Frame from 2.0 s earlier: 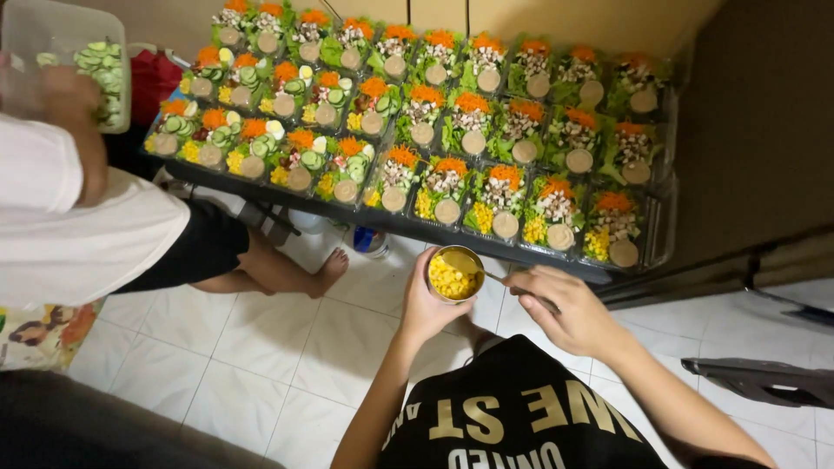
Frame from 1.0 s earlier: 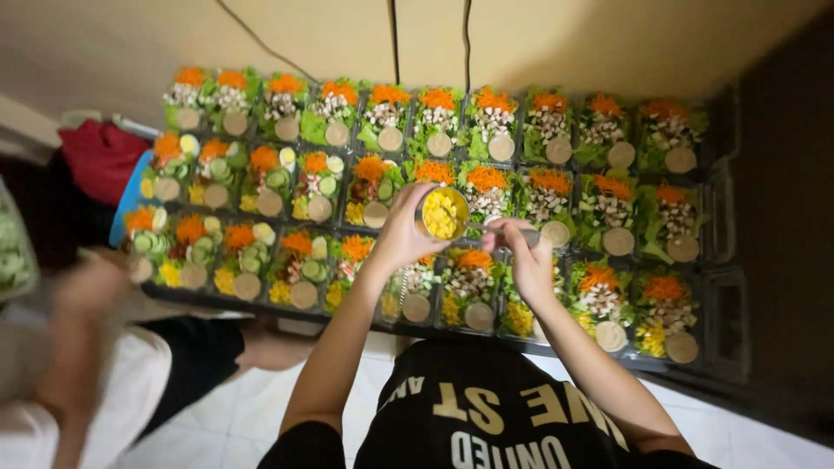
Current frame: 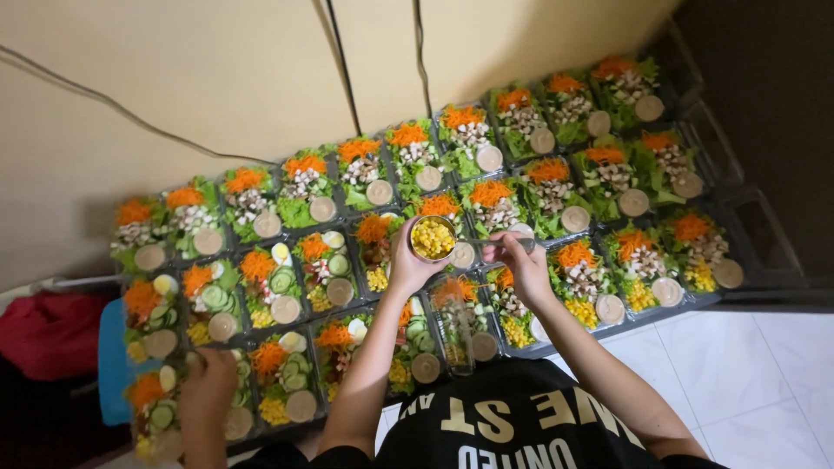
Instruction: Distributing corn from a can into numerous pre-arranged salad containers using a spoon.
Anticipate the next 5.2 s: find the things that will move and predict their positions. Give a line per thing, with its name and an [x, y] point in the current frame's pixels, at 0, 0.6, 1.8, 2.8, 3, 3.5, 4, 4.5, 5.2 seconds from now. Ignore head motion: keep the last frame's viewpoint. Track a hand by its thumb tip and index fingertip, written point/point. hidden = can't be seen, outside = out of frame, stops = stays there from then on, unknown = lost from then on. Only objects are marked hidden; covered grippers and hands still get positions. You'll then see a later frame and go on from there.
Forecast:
open can of corn: [431, 238] [450, 225] [428, 247] [434, 242] [419, 247] stops
metal spoon: [482, 241] [532, 234] [526, 243] [466, 235] [453, 240] [445, 243] [446, 241] [450, 254] [448, 251]
left hand: [446, 260]/[418, 218] [466, 246]/[438, 205] [449, 264]/[410, 230] [464, 264]/[419, 225] [447, 266]/[400, 229] [439, 271]/[393, 236] [440, 269]/[392, 234] [435, 271]/[404, 224] [423, 277]/[401, 232]
right hand: [507, 235]/[490, 236] [563, 236]/[547, 233] [539, 264]/[531, 256] [522, 243]/[526, 230] [514, 261]/[522, 261] [513, 261]/[518, 262] [501, 250]/[505, 246] [445, 259]/[439, 261] [461, 241]/[450, 252]

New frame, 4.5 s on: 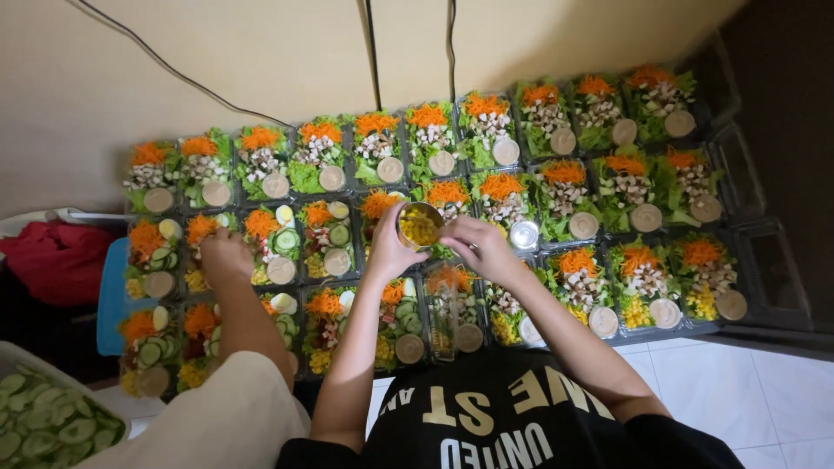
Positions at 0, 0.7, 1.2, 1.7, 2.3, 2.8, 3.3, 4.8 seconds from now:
open can of corn: [420, 225] [415, 230] [406, 226] [387, 230] [379, 234] [377, 233] [403, 228] [368, 238]
metal spoon: [447, 234] [447, 234] [444, 229] [473, 240] [463, 252] [454, 256] [426, 237] [407, 246]
left hand: [430, 251]/[407, 200] [419, 256]/[403, 208] [412, 248]/[391, 205] [398, 253]/[369, 211] [391, 256]/[361, 217] [389, 253]/[360, 217] [406, 251]/[388, 205] [383, 260]/[351, 220]
right hand: [441, 239]/[435, 240] [462, 226]/[449, 235] [463, 218]/[451, 225] [492, 236]/[480, 243] [461, 253]/[457, 258] [462, 267]/[454, 265] [425, 241]/[421, 233] [449, 266]/[453, 269]

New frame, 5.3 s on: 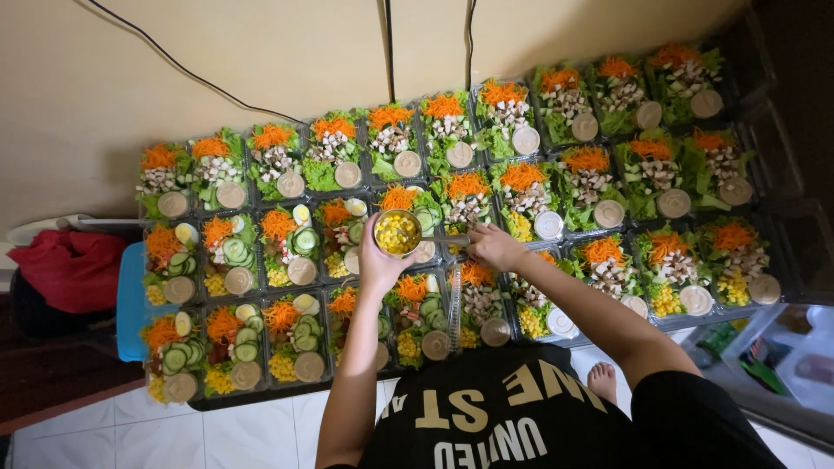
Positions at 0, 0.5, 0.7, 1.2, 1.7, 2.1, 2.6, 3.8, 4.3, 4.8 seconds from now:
open can of corn: [397, 232] [395, 232] [395, 234] [401, 235] [457, 233] [527, 230] [594, 211] [585, 196] [576, 202] [597, 201]
metal spoon: [438, 238] [435, 239] [435, 239] [442, 242] [496, 253] [555, 257] [634, 225] [652, 208] [637, 221] [669, 206]
left hand: [415, 253]/[380, 214] [414, 254]/[375, 214] [414, 255]/[375, 215] [416, 256]/[382, 215] [462, 259]/[443, 206] [526, 259]/[529, 199] [598, 236]/[589, 184] [583, 225]/[567, 175] [577, 230]/[560, 182] [594, 228]/[584, 178]
right hand: [481, 262]/[483, 260] [465, 237]/[465, 240] [470, 243]/[473, 246] [490, 271]/[485, 270] [490, 278]/[493, 249] [558, 283]/[557, 272] [651, 223]/[635, 225] [676, 206]/[661, 206] [642, 228]/[635, 224] [676, 211]/[672, 212]

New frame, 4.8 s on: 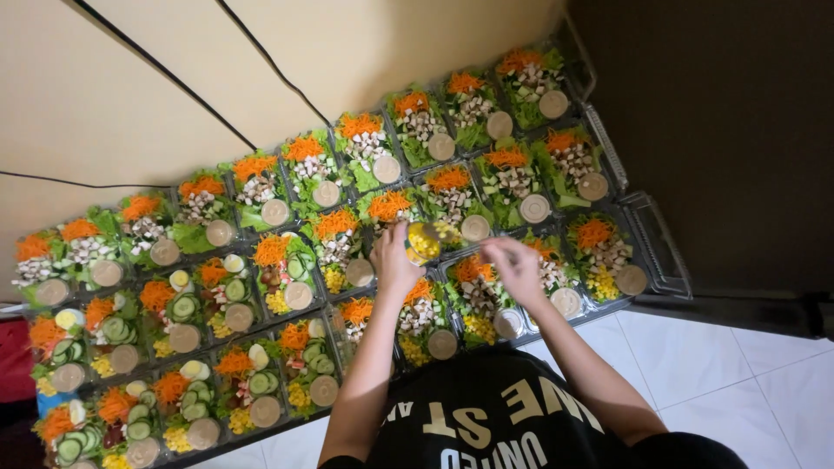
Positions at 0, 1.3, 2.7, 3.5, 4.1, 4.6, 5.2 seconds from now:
open can of corn: [421, 242] [417, 242] [486, 222] [474, 222] [489, 223] [472, 222] [457, 226]
metal spoon: [474, 244] [482, 240] [552, 221] [540, 226] [551, 219] [512, 204] [495, 207]
left hand: [422, 269]/[405, 223] [422, 269]/[398, 223] [489, 247]/[475, 196] [473, 250]/[459, 202] [490, 249]/[479, 199] [487, 246]/[455, 201] [470, 250]/[438, 206]
right hand: [481, 247]/[478, 249] [504, 234]/[495, 235] [583, 221]/[568, 222] [546, 235]/[539, 228] [578, 216]/[567, 218] [526, 232]/[535, 235] [521, 219]/[521, 209]

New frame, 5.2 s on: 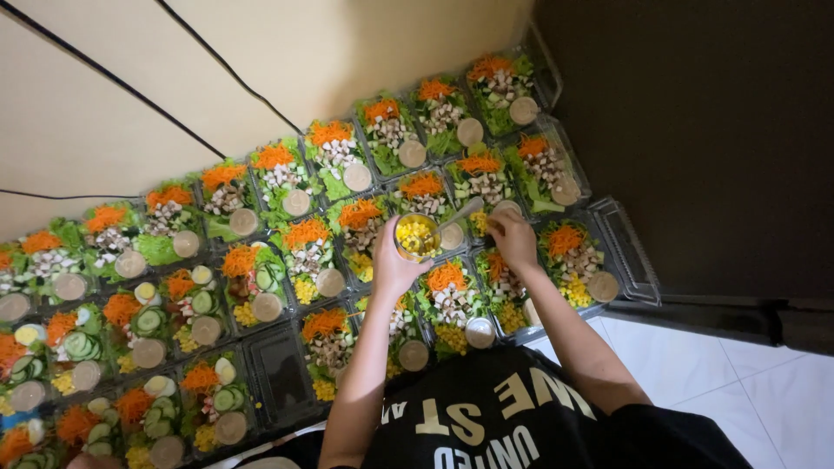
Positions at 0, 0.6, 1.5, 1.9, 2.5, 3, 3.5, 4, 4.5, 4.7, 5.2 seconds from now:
open can of corn: [417, 236] [419, 243] [431, 246] [445, 244] [452, 250] [444, 240] [437, 242] [466, 240] [510, 229] [510, 227] [512, 217]
metal spoon: [455, 216] [458, 224] [475, 229] [491, 235] [497, 251] [519, 226] [511, 230] [494, 260] [543, 250] [547, 249] [560, 231]
left hand: [430, 260]/[398, 216] [432, 268]/[400, 224] [442, 271]/[417, 223] [450, 268]/[432, 220] [456, 280]/[443, 228] [446, 268]/[428, 218] [442, 270]/[421, 220] [465, 272]/[460, 217] [505, 260]/[502, 206] [508, 255]/[502, 202] [510, 243]/[502, 190]
right hand: [488, 227]/[488, 217] [502, 228]/[508, 210] [477, 258]/[491, 236] [516, 228]/[501, 229] [521, 242]/[507, 244] [533, 238]/[523, 234] [525, 247]/[516, 239] [498, 272]/[494, 266] [570, 252]/[555, 251] [574, 251]/[558, 250] [598, 242]/[584, 238]

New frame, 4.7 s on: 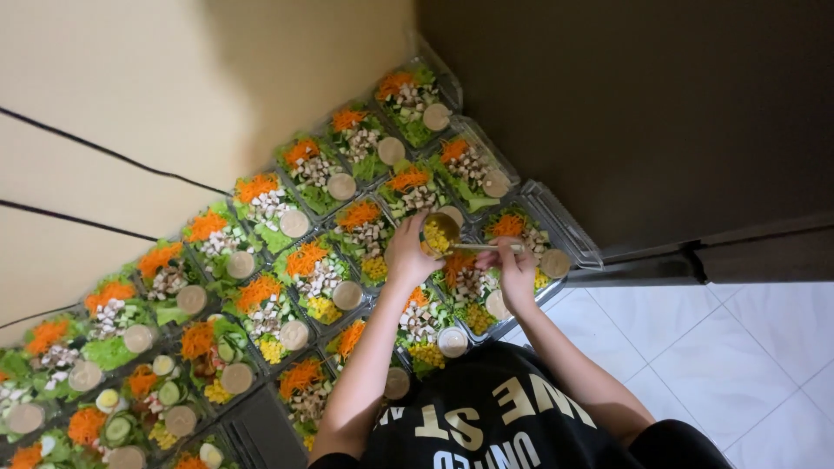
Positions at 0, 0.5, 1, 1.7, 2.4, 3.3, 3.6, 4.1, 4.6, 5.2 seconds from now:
open can of corn: [439, 234] [439, 224] [427, 218] [425, 223] [436, 220] [427, 234] [379, 254] [338, 313] [340, 323] [357, 334]
metal spoon: [480, 246] [488, 225] [498, 208] [497, 207] [499, 217] [460, 235] [401, 218] [354, 272] [356, 280] [379, 299]
left hand: [444, 263]/[426, 213] [444, 250]/[423, 201] [436, 246]/[410, 198] [431, 250]/[410, 205] [436, 251]/[421, 202] [437, 262]/[412, 214] [399, 273]/[356, 238] [365, 326]/[311, 301] [365, 333]/[309, 306] [383, 357]/[332, 318]
right hand: [504, 241]/[490, 245] [525, 226]/[511, 226] [516, 213]/[507, 213] [524, 211]/[512, 212] [534, 225]/[523, 222] [458, 265]/[458, 228] [467, 211]/[465, 207] [449, 241]/[456, 238] [470, 213]/[473, 226] [383, 305]/[389, 310]

